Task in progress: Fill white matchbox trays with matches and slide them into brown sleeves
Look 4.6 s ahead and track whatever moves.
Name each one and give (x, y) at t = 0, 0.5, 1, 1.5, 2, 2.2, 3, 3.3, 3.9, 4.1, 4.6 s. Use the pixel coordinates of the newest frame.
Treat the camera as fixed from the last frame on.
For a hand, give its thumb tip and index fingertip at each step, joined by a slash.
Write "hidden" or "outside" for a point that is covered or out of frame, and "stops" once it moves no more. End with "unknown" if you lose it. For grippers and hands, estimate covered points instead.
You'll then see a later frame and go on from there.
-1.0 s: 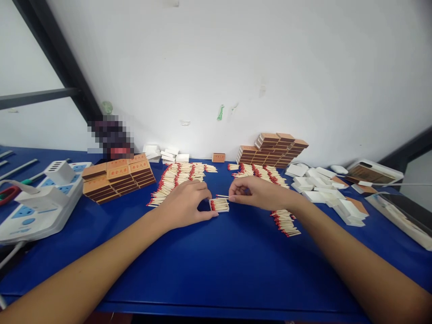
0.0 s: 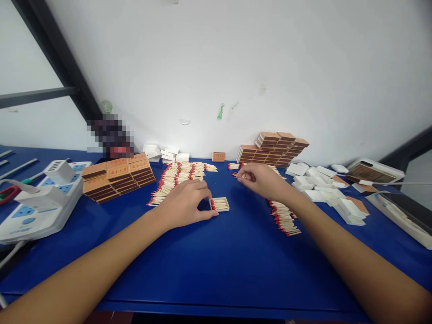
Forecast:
red-tipped match: (238, 176) (237, 178) (239, 182) (239, 182) (218, 200) hidden hidden hidden hidden hidden hidden
right hand: (237, 181)/(238, 184) (242, 178)/(244, 182) (243, 182)/(245, 184) (241, 180)/(244, 184) (223, 201)/(224, 204) (228, 193)/(229, 196) (243, 176)/(245, 181) (241, 175)/(241, 178) (240, 179)/(244, 182) stops

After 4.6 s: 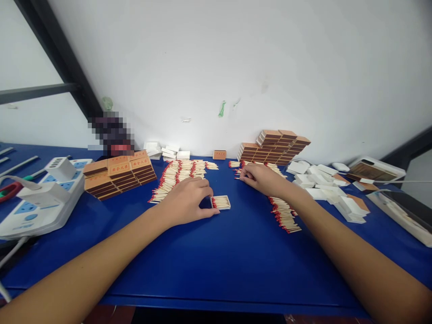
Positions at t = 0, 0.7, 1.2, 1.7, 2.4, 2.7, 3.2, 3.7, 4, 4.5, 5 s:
red-tipped match: (239, 178) (219, 197) hidden hidden hidden hidden hidden hidden hidden hidden hidden
red-tipped match: hidden hidden hidden (240, 174) (240, 174) (239, 175) (237, 177) (218, 201) hidden hidden hidden
right hand: (242, 177)/(244, 181) (225, 197)/(226, 199) (233, 182)/(235, 185) (243, 174)/(241, 176) (240, 175)/(237, 173) (238, 175)/(237, 176) (237, 176)/(241, 180) (221, 199)/(225, 204) (231, 181)/(235, 186) (240, 171)/(244, 176) (239, 171)/(244, 176)

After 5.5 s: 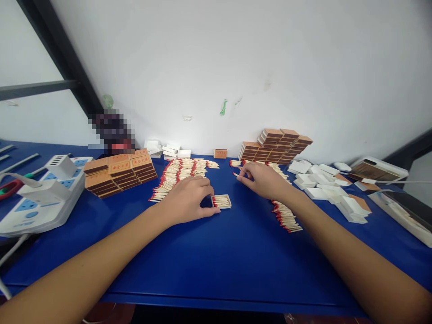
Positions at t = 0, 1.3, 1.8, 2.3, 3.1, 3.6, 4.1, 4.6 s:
white matchbox tray: (221, 202) (221, 202) (221, 202) (221, 202) (218, 194) (219, 190) (220, 186) (221, 185)
brown matchbox sleeve: (221, 153) (221, 153) (221, 153) (218, 154) (240, 192) (237, 190) (238, 185) (238, 183)
left hand: (218, 210)/(210, 201) (217, 209)/(209, 201) (217, 209)/(209, 200) (217, 210)/(210, 200) (216, 201)/(214, 190) (214, 198)/(211, 190) (214, 192)/(211, 185) (217, 194)/(213, 184)
right hand: (239, 177)/(242, 180) (218, 200)/(218, 202) (221, 191)/(222, 194) (219, 156)/(220, 153) (242, 201)/(238, 190) (238, 197)/(232, 186) (238, 193)/(236, 181) (240, 191)/(237, 180)

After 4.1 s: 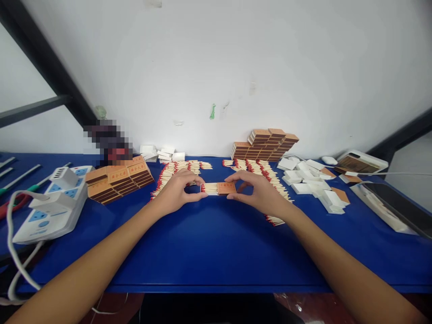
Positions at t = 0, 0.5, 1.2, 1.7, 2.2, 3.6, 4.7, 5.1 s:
brown matchbox sleeve: (226, 188) (226, 187) (215, 193) (216, 190) (221, 190) (215, 195) (166, 190) (88, 187)
left hand: (207, 194)/(203, 188) (208, 196)/(205, 187) (219, 214)/(212, 186) (219, 204)/(211, 188) (217, 190)/(213, 189) (215, 189)/(210, 195) (159, 202)/(156, 184) (81, 196)/(76, 185)
right hand: (227, 195)/(226, 184) (227, 194)/(226, 183) (224, 190)/(211, 173) (219, 189)/(211, 176) (222, 184)/(214, 176) (213, 206)/(207, 189) (215, 210)/(212, 180) (216, 201)/(211, 183)

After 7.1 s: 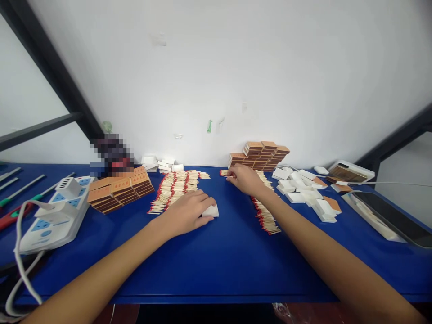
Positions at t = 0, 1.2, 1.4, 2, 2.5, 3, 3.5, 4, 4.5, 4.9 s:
white matchbox tray: (211, 211) (209, 211) (208, 210) (206, 205) (204, 204) (204, 204) (202, 201) (198, 194) stops
red-tipped match: hidden hidden hidden hidden hidden (205, 180) (205, 181) (200, 196) hidden hidden
left hand: (211, 216)/(213, 208) (206, 219)/(205, 209) (206, 217)/(204, 208) (203, 214)/(201, 204) (203, 212)/(200, 204) (202, 212)/(199, 203) (201, 209)/(198, 201) (197, 201)/(194, 195) stops
right hand: (229, 178)/(229, 178) (207, 179)/(206, 179) (207, 179)/(206, 180) (206, 179)/(206, 181) (207, 180)/(208, 182) (207, 179)/(207, 180) (208, 179)/(209, 181) (202, 190)/(203, 194) (208, 180)/(205, 181) (208, 180)/(207, 182)

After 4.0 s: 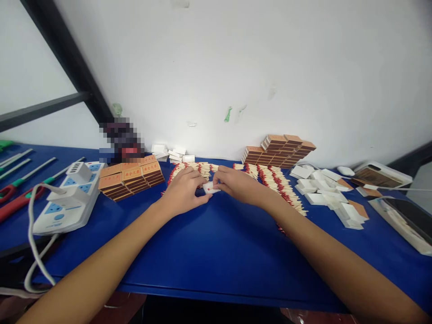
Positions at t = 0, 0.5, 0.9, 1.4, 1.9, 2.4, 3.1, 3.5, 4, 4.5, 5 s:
red-tipped match: hidden (215, 172) (216, 173) (210, 182) hidden hidden hidden hidden hidden hidden hidden
red-tipped match: hidden hidden hidden hidden hidden (215, 172) (216, 177) (210, 186) hidden hidden hidden
red-tipped match: hidden hidden hidden hidden hidden hidden hidden hidden (215, 176) (209, 188) hidden
right hand: (215, 184)/(216, 187) (220, 173)/(217, 173) (220, 172)/(220, 175) (217, 181)/(216, 184) (220, 171)/(217, 171) (219, 173)/(217, 174) (219, 177)/(221, 179) (215, 182)/(213, 185) (219, 175)/(220, 177) (215, 184)/(214, 187) (221, 171)/(222, 172)

